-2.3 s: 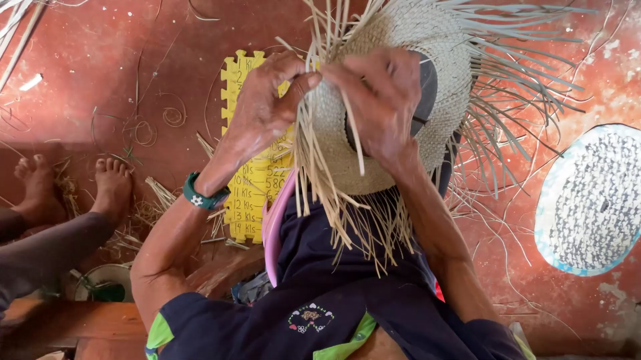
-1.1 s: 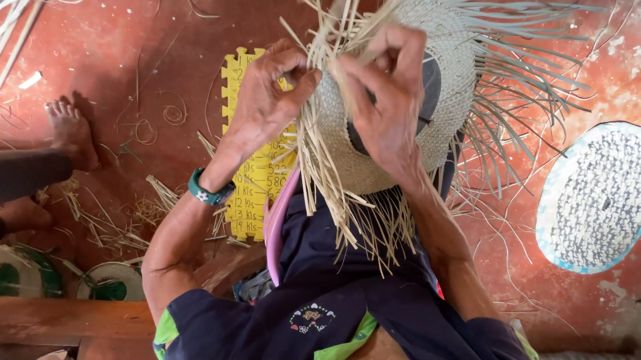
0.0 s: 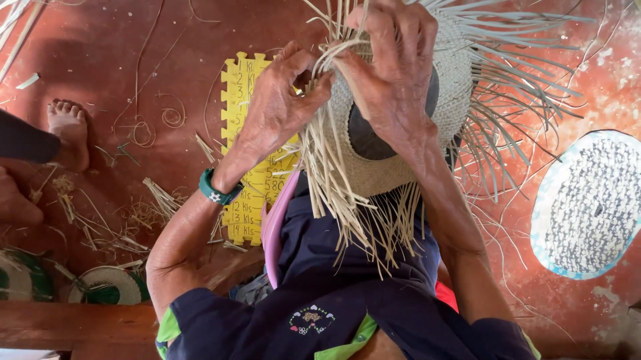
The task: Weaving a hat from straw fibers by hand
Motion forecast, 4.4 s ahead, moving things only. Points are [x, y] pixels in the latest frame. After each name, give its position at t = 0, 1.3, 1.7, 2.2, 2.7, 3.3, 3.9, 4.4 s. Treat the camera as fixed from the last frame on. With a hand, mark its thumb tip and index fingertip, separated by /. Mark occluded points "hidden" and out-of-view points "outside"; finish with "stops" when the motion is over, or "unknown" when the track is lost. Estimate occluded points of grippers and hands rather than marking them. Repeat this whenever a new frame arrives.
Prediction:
partly woven straw hat on a dark form: [391, 100] [393, 101] [395, 100] [401, 100] [412, 97] [420, 100] [418, 105] [415, 100]
left hand: [326, 78]/[315, 88] [317, 74]/[320, 73] [322, 77]/[299, 96] [321, 76]/[320, 76] [334, 70]/[308, 90] [304, 75]/[314, 76] [308, 83]/[308, 90] [300, 83]/[307, 83]
right hand: [334, 40]/[346, 36] [325, 67]/[333, 66] [327, 103]/[325, 94] [339, 81]/[330, 53] [293, 133]/[281, 134] [354, 88]/[351, 80] [327, 83]/[335, 75] [322, 81]/[316, 78]

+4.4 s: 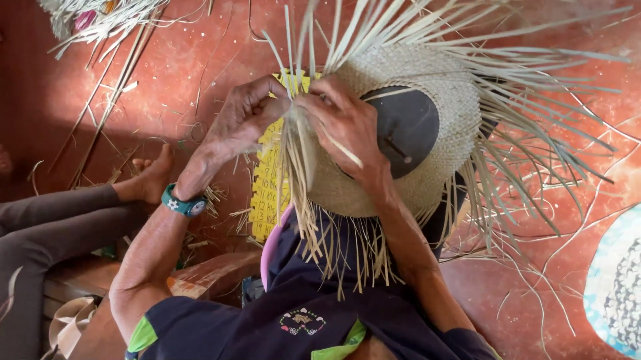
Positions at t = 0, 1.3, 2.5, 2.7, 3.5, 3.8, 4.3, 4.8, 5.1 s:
partly woven straw hat on a dark form: [393, 128] [385, 123] stops
left hand: [282, 104]/[290, 105] [295, 89]/[301, 92] [292, 89]/[295, 97] [304, 87]/[300, 92] [310, 96]/[303, 87] [302, 87]/[304, 95] [316, 104]/[314, 89] [307, 86]/[311, 83] [308, 87]/[304, 90]
right hand: [304, 104]/[296, 101] [304, 104]/[298, 92] [311, 94]/[310, 92] [393, 174]/[317, 97] [310, 93]/[313, 81] [311, 101]/[311, 97] [323, 83]/[320, 77] [318, 87]/[326, 63] [316, 91]/[320, 90]

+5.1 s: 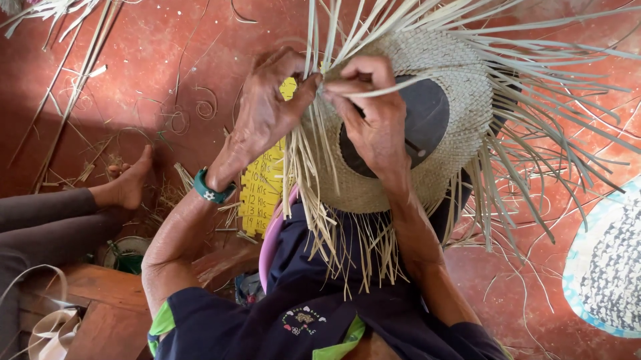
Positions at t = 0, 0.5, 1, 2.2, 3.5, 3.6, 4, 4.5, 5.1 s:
left hand: [317, 80]/[313, 83] [328, 74]/[327, 84] [322, 86]/[321, 75] [314, 94]/[303, 82] [290, 81]/[287, 97] [297, 85]/[300, 95] [303, 82]/[303, 97] [301, 82]/[306, 92] [305, 71]/[311, 77]
right hand: [328, 85]/[334, 84] [298, 137]/[302, 127] [346, 93]/[327, 75] [338, 106]/[332, 89] [329, 97]/[322, 71] [327, 91]/[319, 74] [323, 84]/[323, 71] [312, 79]/[313, 68] [312, 89]/[315, 82]

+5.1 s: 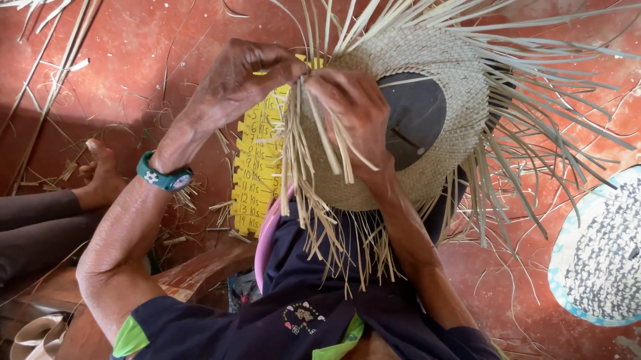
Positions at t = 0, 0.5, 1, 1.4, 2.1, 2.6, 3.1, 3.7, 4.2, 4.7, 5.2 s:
left hand: [302, 70]/[308, 75] [302, 82]/[304, 87] [306, 71]/[311, 84] [312, 83]/[311, 89] [316, 82]/[332, 67] [328, 82]/[337, 73] [314, 75]/[319, 73] [328, 80]/[302, 101] [324, 80]/[330, 76] [319, 83]/[318, 73] [325, 73]/[301, 92]
right hand: [308, 88]/[311, 81] [323, 57]/[329, 50] [318, 85]/[314, 78] [326, 77]/[335, 63] [337, 80]/[336, 68] [335, 62]/[342, 53] [333, 80]/[339, 69] [322, 132]/[317, 101] [314, 135]/[315, 103] [329, 105]/[335, 71] [277, 127]/[285, 129]

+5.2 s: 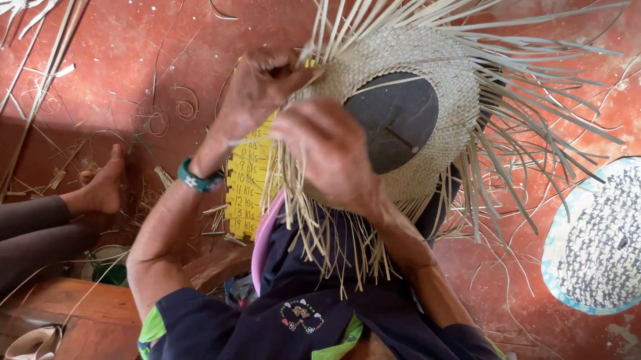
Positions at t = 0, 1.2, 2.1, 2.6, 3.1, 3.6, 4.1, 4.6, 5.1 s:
left hand: [317, 72]/[293, 90] [292, 77]/[301, 76] [286, 76]/[301, 82] [291, 78]/[298, 90] [296, 76]/[295, 79] [290, 66]/[296, 74] [306, 82]/[306, 79] [309, 81]/[323, 71] [311, 70]/[322, 61]
right hand: [270, 126]/[279, 128] [324, 60]/[318, 62] [301, 66]/[305, 53] [310, 69]/[309, 68] [311, 57]/[321, 52] [305, 90]/[306, 77] [319, 59]/[328, 39] [329, 58]/[326, 66] [325, 79]/[327, 64]

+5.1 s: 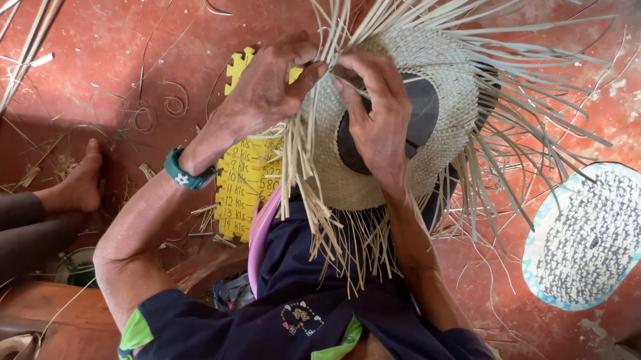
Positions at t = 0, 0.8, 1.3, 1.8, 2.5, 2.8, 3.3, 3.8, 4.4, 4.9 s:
partly woven straw hat on a dark form: [393, 118] [394, 118] [394, 117] [402, 113] [395, 125] [406, 127] [426, 169] [435, 171] [422, 175] [437, 208]
left hand: [327, 68]/[337, 60] [335, 66]/[330, 78] [328, 66]/[341, 58] [293, 96]/[324, 61] [325, 73]/[324, 90] [323, 97]/[329, 113] [397, 118]/[357, 98] [397, 152]/[369, 129] [369, 158]/[336, 181] [397, 192]/[370, 210]
right hand: [338, 77]/[342, 63] [332, 87]/[329, 79] [347, 47]/[349, 36] [307, 158]/[314, 160] [423, 143]/[406, 134] [431, 136]/[419, 128] [442, 168]/[432, 159] [466, 174]/[447, 168] [455, 190]/[438, 179] [457, 211]/[436, 202]

